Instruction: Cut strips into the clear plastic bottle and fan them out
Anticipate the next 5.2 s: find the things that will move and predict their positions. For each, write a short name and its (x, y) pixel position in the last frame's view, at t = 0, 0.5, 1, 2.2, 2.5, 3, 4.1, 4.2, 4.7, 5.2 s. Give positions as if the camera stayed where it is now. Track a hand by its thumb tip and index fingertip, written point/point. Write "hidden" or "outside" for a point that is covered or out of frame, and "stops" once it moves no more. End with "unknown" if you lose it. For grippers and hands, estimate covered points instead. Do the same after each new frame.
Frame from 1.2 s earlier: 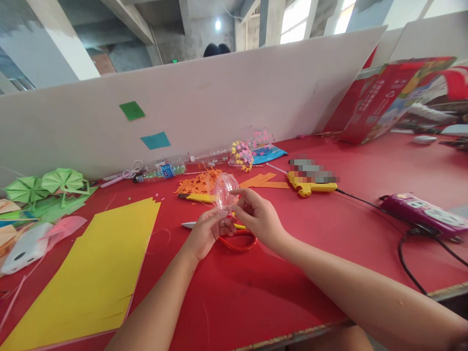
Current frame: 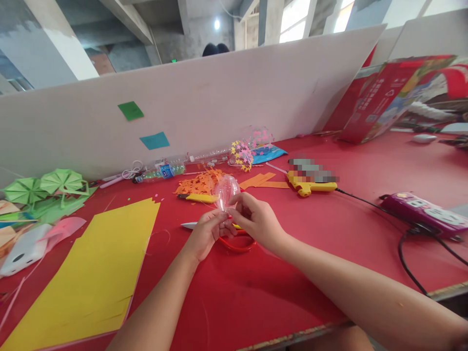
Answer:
left hand: (231, 213)/(233, 217) (227, 212)/(230, 214) (228, 212)/(228, 209) (229, 212)/(228, 209) (230, 213)/(228, 209) (230, 213)/(227, 211) (227, 211)/(226, 210) (227, 211)/(226, 209) (229, 210)/(226, 206) (232, 213)/(229, 209)
right hand: (232, 211)/(230, 209) (232, 214)/(230, 217) (233, 213)/(229, 215) (235, 206)/(229, 198) (233, 207)/(228, 199) (235, 208)/(233, 207) (229, 216)/(229, 219) (229, 215)/(230, 220) (233, 210)/(227, 206) (235, 206)/(230, 203)

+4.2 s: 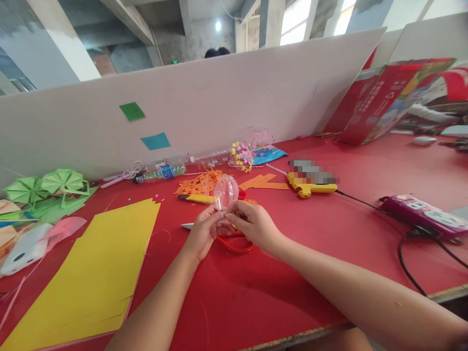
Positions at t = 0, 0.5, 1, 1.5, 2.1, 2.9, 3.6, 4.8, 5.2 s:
right hand: (229, 216)/(230, 220) (233, 211)/(227, 207) (235, 207)/(230, 204) (232, 212)/(232, 214) (232, 216)/(228, 217) (235, 207)/(231, 203) (234, 211)/(233, 213) (229, 217)/(227, 217) (233, 211)/(228, 210)

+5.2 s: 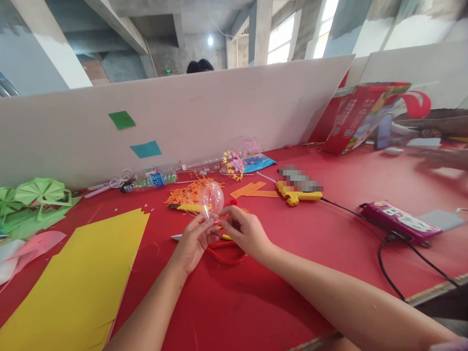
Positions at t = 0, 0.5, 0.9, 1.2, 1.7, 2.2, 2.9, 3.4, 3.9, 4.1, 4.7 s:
clear plastic bottle top cut into strips: (212, 202) (212, 204) (213, 204) (215, 207) (217, 206) (218, 207) (219, 206) (220, 207) (216, 204) (215, 203) (217, 207)
left hand: (215, 219)/(214, 216) (215, 220)/(217, 217) (218, 221)/(219, 218) (220, 222)/(219, 221) (220, 223)/(219, 223) (220, 223)/(219, 224) (222, 224)/(222, 223) (221, 223)/(222, 224) (218, 222)/(217, 218) (218, 223)/(217, 218) (220, 225)/(219, 223)
right hand: (224, 222)/(219, 220) (226, 218)/(221, 214) (226, 219)/(220, 213) (225, 220)/(221, 212) (225, 221)/(219, 211) (224, 222)/(218, 207) (222, 221)/(222, 224) (223, 219)/(224, 223) (223, 225)/(220, 224) (225, 223)/(220, 223) (229, 219)/(219, 212)

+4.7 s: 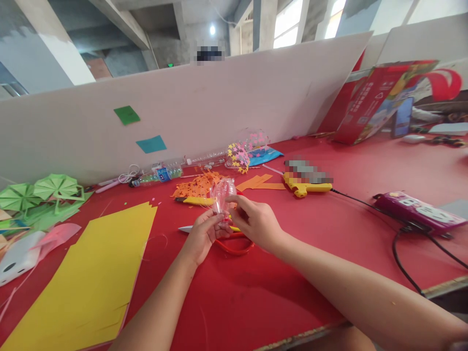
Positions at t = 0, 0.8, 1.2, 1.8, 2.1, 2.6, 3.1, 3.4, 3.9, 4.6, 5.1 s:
right hand: (235, 210)/(225, 204) (235, 207)/(228, 196) (234, 210)/(226, 200) (231, 211)/(230, 211) (233, 209)/(229, 205) (231, 213)/(231, 213) (228, 216)/(228, 218) (231, 213)/(224, 211) (234, 209)/(227, 203) (231, 212)/(227, 211) (234, 208)/(231, 207)

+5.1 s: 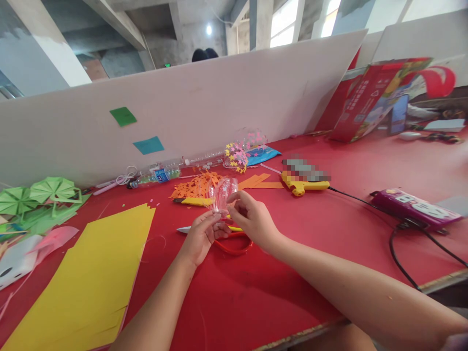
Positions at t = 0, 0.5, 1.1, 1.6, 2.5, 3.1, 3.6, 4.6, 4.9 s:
right hand: (231, 208)/(229, 207) (229, 209)/(227, 209) (229, 220)/(226, 223) (226, 219)/(222, 218) (230, 210)/(222, 202) (231, 211)/(222, 203) (231, 212)/(228, 210) (225, 218)/(225, 222) (226, 215)/(225, 217)

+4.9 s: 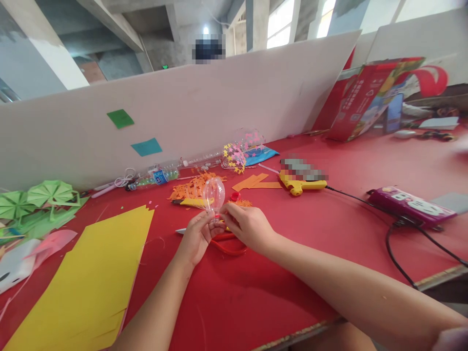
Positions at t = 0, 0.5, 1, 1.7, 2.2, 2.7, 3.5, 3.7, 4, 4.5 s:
left hand: (217, 212)/(216, 213) (217, 212)/(216, 210) (219, 212)/(221, 210) (221, 214)/(222, 215) (224, 215)/(224, 217) (225, 216)/(224, 220) (222, 213)/(223, 217) (220, 213)/(220, 216) (221, 213)/(221, 216) (217, 212)/(221, 211)
right hand: (225, 216)/(223, 218) (230, 213)/(222, 202) (228, 212)/(222, 202) (229, 211)/(224, 205) (226, 211)/(227, 210) (228, 209)/(230, 211) (227, 212)/(227, 214) (224, 217)/(223, 221) (226, 215)/(225, 218) (229, 210)/(222, 207)

